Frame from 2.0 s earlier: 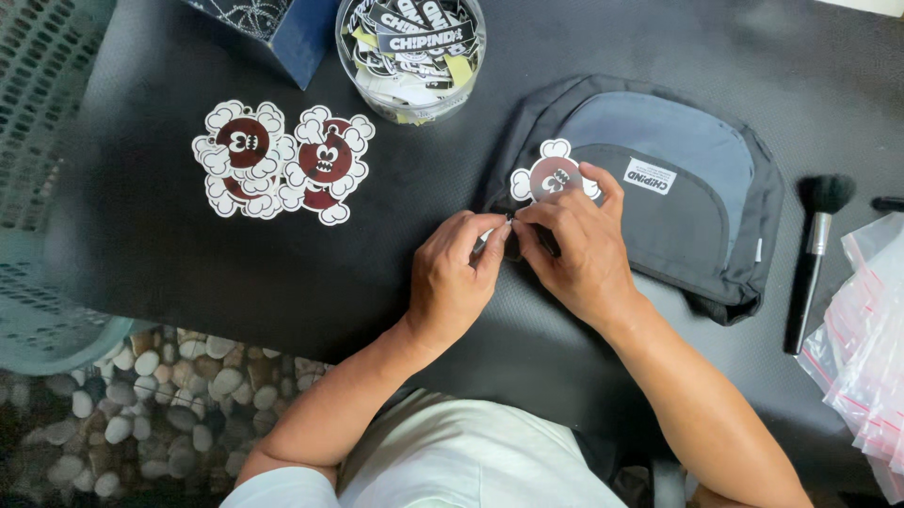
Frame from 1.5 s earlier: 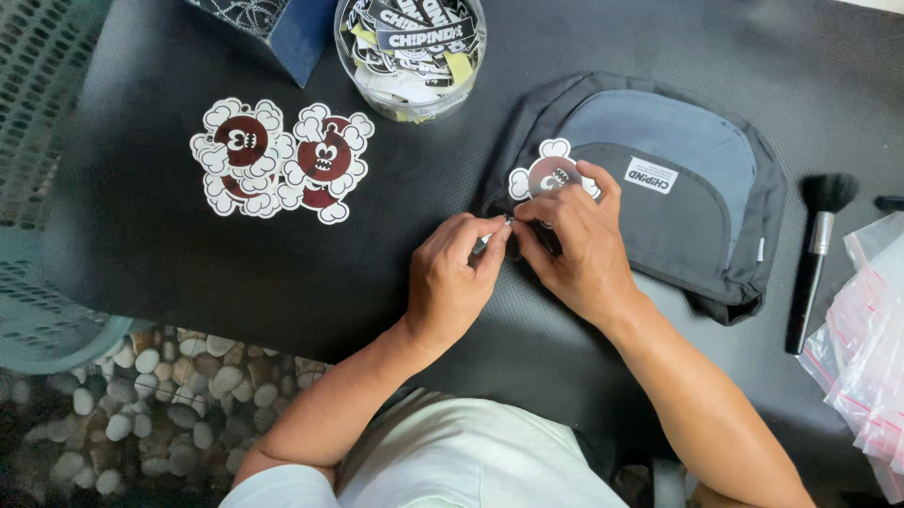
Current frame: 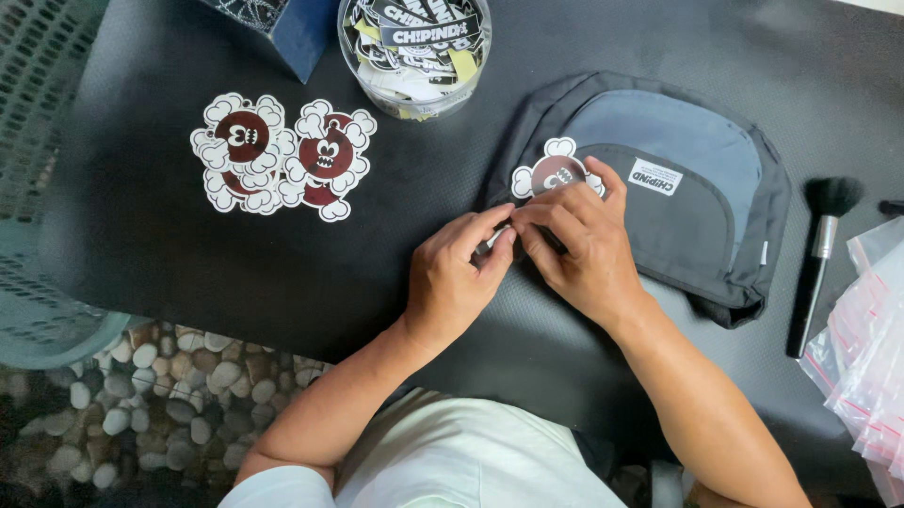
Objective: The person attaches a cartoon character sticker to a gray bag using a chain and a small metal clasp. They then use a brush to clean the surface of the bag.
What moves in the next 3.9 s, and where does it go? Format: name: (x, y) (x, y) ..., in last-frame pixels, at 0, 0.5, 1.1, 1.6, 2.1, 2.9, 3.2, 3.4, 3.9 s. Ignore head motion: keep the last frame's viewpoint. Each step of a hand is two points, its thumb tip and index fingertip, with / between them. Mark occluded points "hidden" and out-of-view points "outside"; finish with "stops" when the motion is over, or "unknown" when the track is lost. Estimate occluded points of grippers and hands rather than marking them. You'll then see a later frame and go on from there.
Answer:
maroon cartoon skull-and-bones tag: (558, 176) (560, 178) (559, 183) (554, 181) (530, 192) stops
small silver ball chain: (513, 217) (520, 218) (529, 210) (529, 212) (527, 185) (533, 187) (536, 192) (535, 194) (543, 185)
left hand: (511, 227)/(512, 209) (511, 224)/(513, 221) (507, 224)/(508, 223) (502, 218)/(498, 222) (519, 180)/(518, 176) (527, 198)/(530, 165) (535, 207)/(534, 177) (536, 207)/(533, 191) (534, 201)/(529, 196)
right hand: (517, 219)/(517, 218) (536, 218)/(533, 207) (552, 231)/(569, 202) (559, 226)/(567, 213) (544, 208)/(544, 188) (544, 196)/(538, 185) (545, 189)/(545, 192) (545, 188)/(549, 192) (574, 174)/(562, 154)

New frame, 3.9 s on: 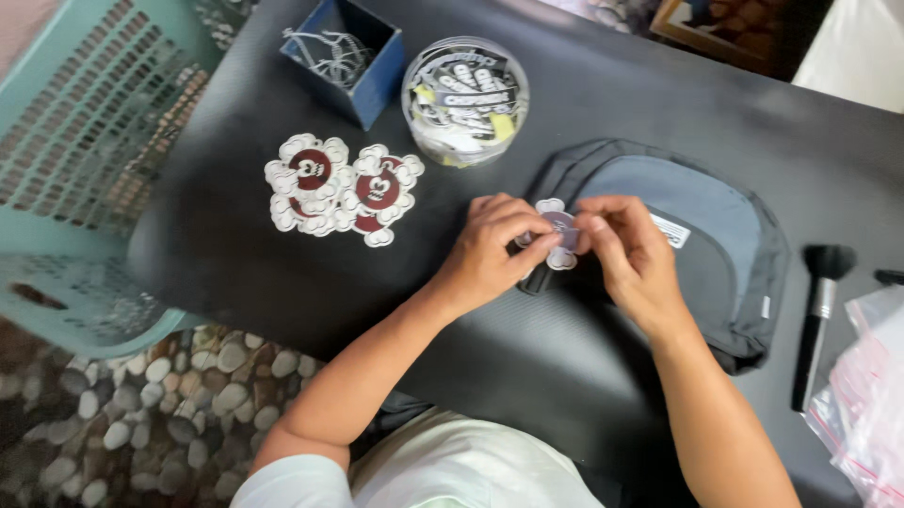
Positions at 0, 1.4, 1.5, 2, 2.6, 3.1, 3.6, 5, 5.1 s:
small silver ball chain: (565, 229) (560, 229) (559, 229) (561, 231) (562, 232) (563, 229) (562, 231) (547, 238) (545, 238)
left hand: (556, 241)/(552, 237) (556, 239)/(555, 230) (555, 240)/(554, 232) (554, 239)/(554, 236) (555, 244)/(555, 226) (561, 237)/(557, 236) (559, 241)/(557, 235) (538, 226)/(534, 222) (538, 225)/(534, 221)
right hand: (593, 221)/(582, 204) (561, 230)/(561, 222) (560, 231)/(561, 223) (568, 234)/(563, 213) (574, 223)/(570, 224) (576, 221)/(567, 217) (566, 226)/(564, 227) (565, 226)/(574, 207) (563, 227)/(572, 212)

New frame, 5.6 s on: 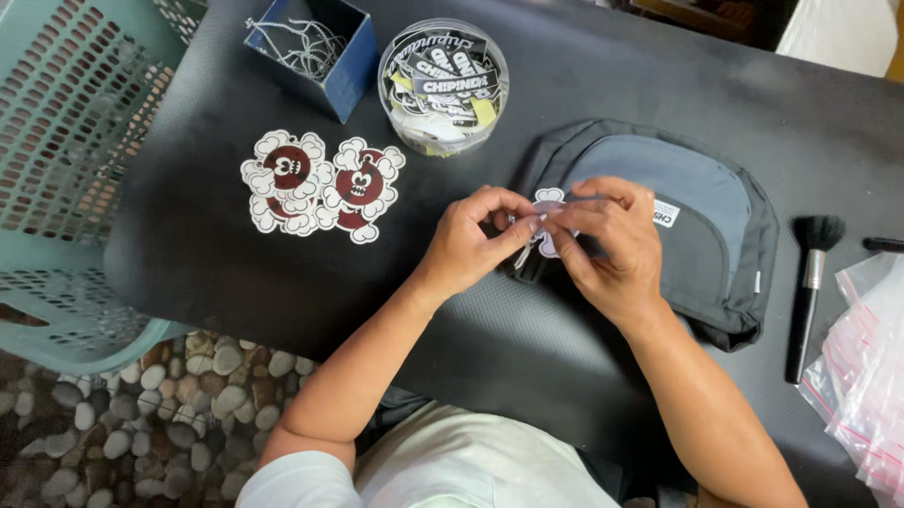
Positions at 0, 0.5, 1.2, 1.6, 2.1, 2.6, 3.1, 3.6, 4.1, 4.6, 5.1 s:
small silver ball chain: (542, 220) (540, 225) (533, 226) (537, 228) (527, 231) stops
right hand: (548, 222)/(551, 216) (539, 224)/(543, 218) (534, 227)/(535, 218) (540, 222)/(540, 214) (533, 231)/(539, 222) (533, 235)/(536, 215) (534, 229)/(540, 212) stops

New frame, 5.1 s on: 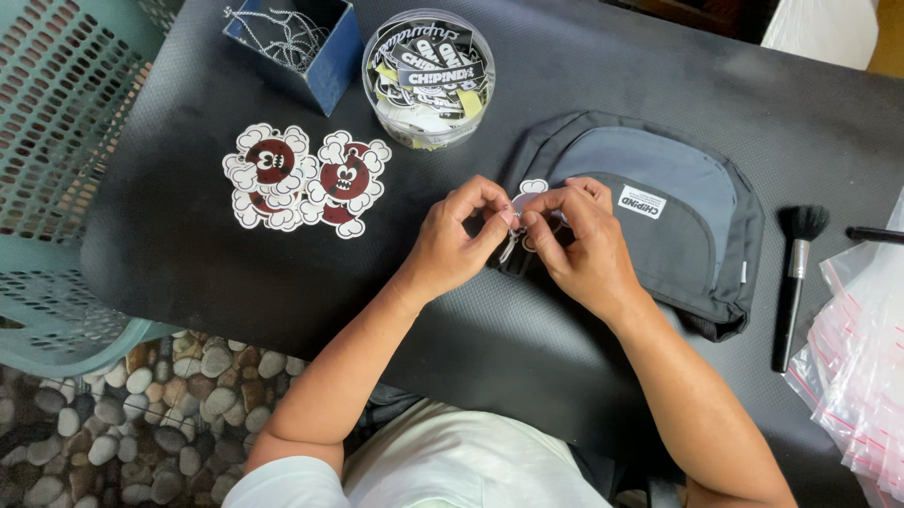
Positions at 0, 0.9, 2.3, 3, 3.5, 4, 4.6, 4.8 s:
right hand: (524, 215)/(526, 213) (532, 211)/(535, 209) (531, 216)/(532, 196) (525, 216)/(530, 202) (522, 215)/(530, 205) (530, 214)/(537, 199) (525, 212)/(531, 201) (526, 214)/(530, 202)

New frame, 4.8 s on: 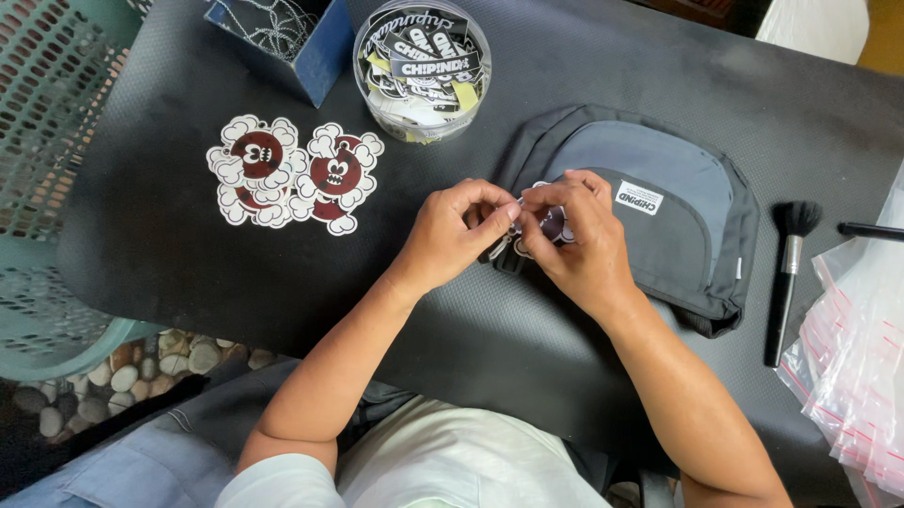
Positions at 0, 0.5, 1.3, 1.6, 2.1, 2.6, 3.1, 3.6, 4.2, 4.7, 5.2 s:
right hand: (523, 210)/(528, 198) (522, 210)/(525, 205) (529, 206)/(522, 209) (525, 211)/(524, 212) (522, 213)/(525, 215) (518, 217)/(523, 212) (517, 213)/(516, 206) (518, 213)/(522, 205) (519, 210)/(528, 209) (517, 214)/(518, 214) (515, 219)/(517, 214)

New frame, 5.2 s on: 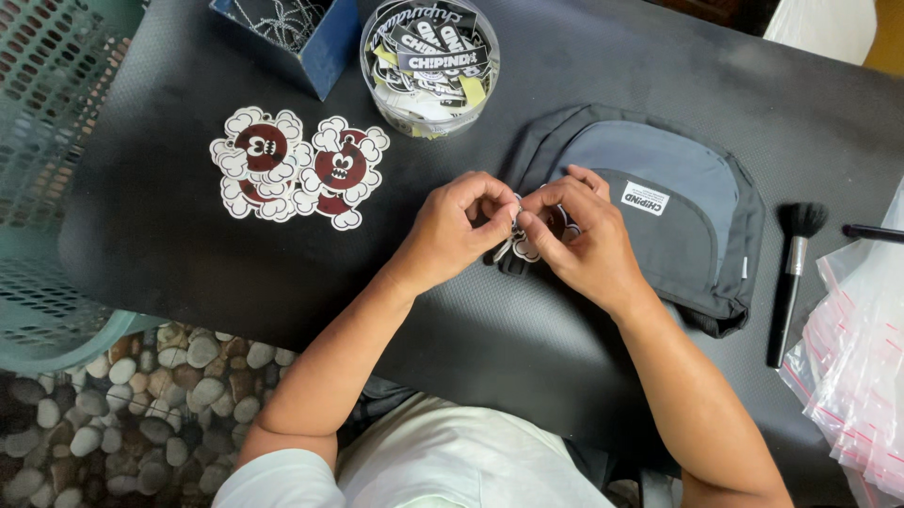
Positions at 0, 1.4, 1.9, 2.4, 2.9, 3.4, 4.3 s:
small silver ball chain: (518, 210) (525, 213) (531, 212) (531, 213) stops
left hand: (516, 214)/(513, 209) (520, 206)/(520, 211) (521, 209)/(532, 210) (526, 209)/(522, 217) stops
right hand: (521, 217)/(523, 212) (531, 213)/(531, 207) (531, 212)/(529, 206) (527, 220)/(532, 212) (532, 228)/(538, 225) (538, 233)/(538, 228) (534, 226)/(551, 207)

